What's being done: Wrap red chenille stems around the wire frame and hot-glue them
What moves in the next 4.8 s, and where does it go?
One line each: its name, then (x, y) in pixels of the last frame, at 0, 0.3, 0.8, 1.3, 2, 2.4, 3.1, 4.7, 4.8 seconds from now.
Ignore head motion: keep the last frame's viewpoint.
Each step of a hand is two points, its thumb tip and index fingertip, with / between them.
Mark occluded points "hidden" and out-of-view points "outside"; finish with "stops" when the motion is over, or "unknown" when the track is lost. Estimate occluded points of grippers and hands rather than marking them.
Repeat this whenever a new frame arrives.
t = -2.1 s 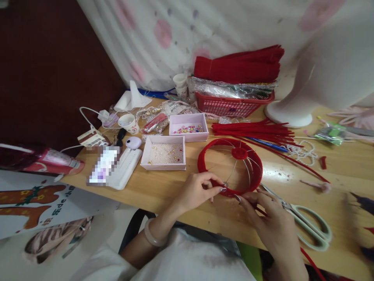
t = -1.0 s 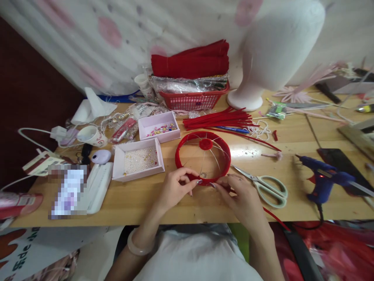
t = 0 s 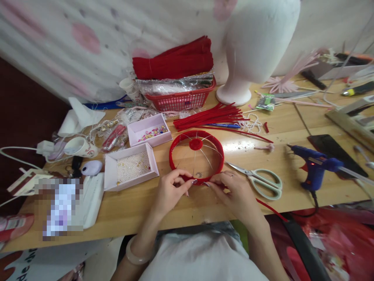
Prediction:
round wire frame wrapped in red chenille: (196, 156) (196, 156) (197, 156) (197, 157) (197, 156) (197, 156) (193, 165) stops
blue hot glue gun: (314, 165) (314, 165) (314, 165) (314, 165) (314, 165) (314, 165) (314, 165) hidden (305, 187)
red chenille stem: (262, 203) (261, 202) (262, 202) (269, 207) (277, 178) (269, 165) (196, 193) (209, 219) (209, 218)
left hand: (192, 180)/(191, 179) (191, 180)/(191, 179) (191, 181)/(191, 180) (182, 179)/(183, 177) (205, 194)/(209, 188) (218, 191)/(211, 169) (180, 190)/(185, 181) (185, 190)/(183, 180) (185, 189)/(182, 179)
right hand: (209, 181)/(210, 185) (209, 181)/(210, 185) (209, 181)/(211, 186) (212, 181)/(213, 184) (235, 171)/(216, 169) (234, 167)/(216, 167) (204, 197)/(194, 189) unknown

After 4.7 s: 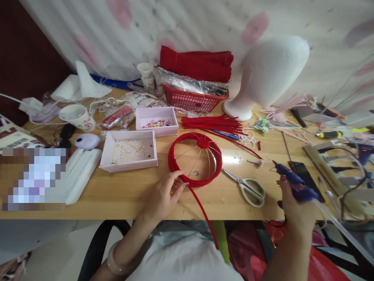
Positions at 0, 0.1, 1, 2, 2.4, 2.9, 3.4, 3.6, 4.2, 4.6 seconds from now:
blue hot glue gun: hidden (287, 198) (214, 204) (214, 203) (214, 202) (232, 203) (295, 180) (298, 181) (291, 184) (291, 184)
red chenille stem: (204, 213) (204, 213) (200, 215) (200, 214) (201, 215) (202, 216) (206, 214) (207, 214) (198, 197) (206, 188)

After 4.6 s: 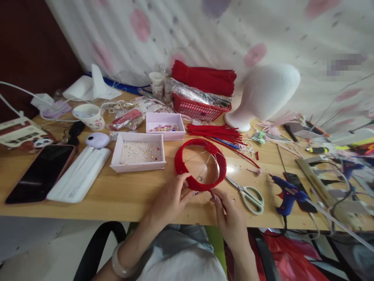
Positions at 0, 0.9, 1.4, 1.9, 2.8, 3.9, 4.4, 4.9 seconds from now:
round wire frame wrapped in red chenille: (200, 164) (200, 163) (199, 163) (202, 162) (211, 166) (213, 173) stops
blue hot glue gun: (287, 193) (287, 193) (287, 193) (287, 193) (287, 193) (287, 193) (289, 191) (272, 235)
red chenille stem: (212, 193) (204, 187) (204, 186) (204, 186) (210, 190) (224, 219) (222, 222) (223, 223)
left hand: (193, 190)/(191, 175) (192, 187)/(193, 173) (190, 186)/(192, 175) (188, 188)/(191, 171) (199, 195)/(208, 181) (196, 192)/(202, 188) (196, 193)/(202, 187) (197, 193)/(201, 184)
right hand: (216, 199)/(209, 190) (222, 191)/(206, 186) (221, 189)/(205, 184) (220, 190)/(206, 183) (216, 193)/(207, 186) (250, 208)/(245, 210) (278, 188)/(280, 193) (253, 230)/(253, 228)

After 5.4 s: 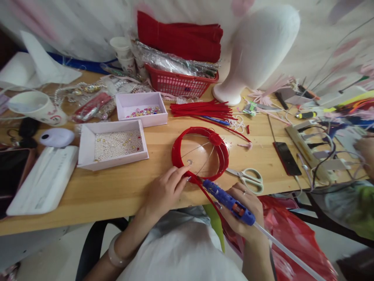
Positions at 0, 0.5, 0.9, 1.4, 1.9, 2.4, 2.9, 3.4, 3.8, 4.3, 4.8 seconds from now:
blue hot glue gun: (229, 202) (228, 201) (229, 201) (269, 198) (282, 157) (279, 160) stops
red chenille stem: (212, 202) (211, 200) (209, 199) (212, 202) (217, 201) (215, 197) (208, 181) (208, 180) (213, 174) (210, 183) hidden
left hand: (187, 177)/(190, 168) (187, 177)/(190, 168) (187, 177)/(190, 167) (186, 177)/(190, 168) (185, 177)/(188, 168) (187, 177)/(188, 165) (187, 177)/(189, 165) (180, 179)/(190, 168) (181, 181)/(192, 170) (177, 183)/(184, 178) (209, 173)/(213, 163)
right hand: (218, 200)/(223, 204) (216, 200)/(224, 205) (218, 200)/(222, 202) (252, 191)/(251, 186) (274, 155)/(272, 163) (206, 197)/(211, 187) (223, 187)/(206, 181) (224, 181)/(208, 178) (225, 174)/(215, 174) (218, 182)/(208, 180) (215, 186)/(206, 181)

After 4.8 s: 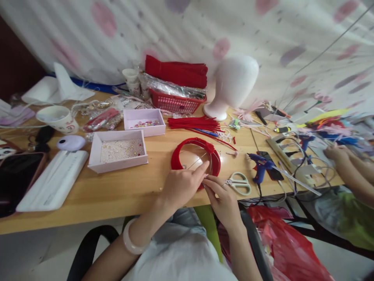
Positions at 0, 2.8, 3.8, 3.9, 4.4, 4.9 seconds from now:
round wire frame wrapped in red chenille: (196, 161) (201, 167) (200, 167) (200, 167) (200, 165) (200, 164)
left hand: (201, 173)/(204, 165) (229, 90)/(223, 93) (210, 120)/(204, 125) (198, 152)/(199, 153) (181, 191)/(192, 177) (177, 173)/(186, 170)
right hand: (206, 184)/(199, 180) (206, 190)/(201, 182) (211, 189)/(198, 181) (213, 190)/(197, 181) (215, 189)/(199, 180) (214, 186)/(200, 178)

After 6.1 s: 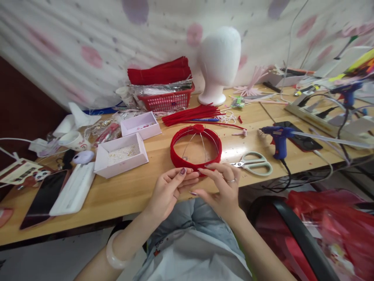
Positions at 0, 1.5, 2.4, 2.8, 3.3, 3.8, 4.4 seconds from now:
round wire frame wrapped in red chenille: (196, 149) (195, 150) (193, 151) (194, 150) (196, 150) (195, 150) (188, 150)
red chenille stem: hidden hidden (217, 173) (216, 172) (219, 172) (209, 172) (199, 170)
left hand: (189, 170)/(191, 171) (159, 174)/(165, 170) (180, 159)/(181, 177) (142, 144)/(141, 152) (133, 150)/(132, 161) (160, 155)/(154, 165) (171, 147)/(173, 152)
right hand: (194, 186)/(200, 170) (219, 167)/(212, 164) (229, 179)/(211, 158) (226, 173)/(209, 161) (212, 166)/(209, 163) (202, 168)/(202, 163) (201, 170)/(194, 160)

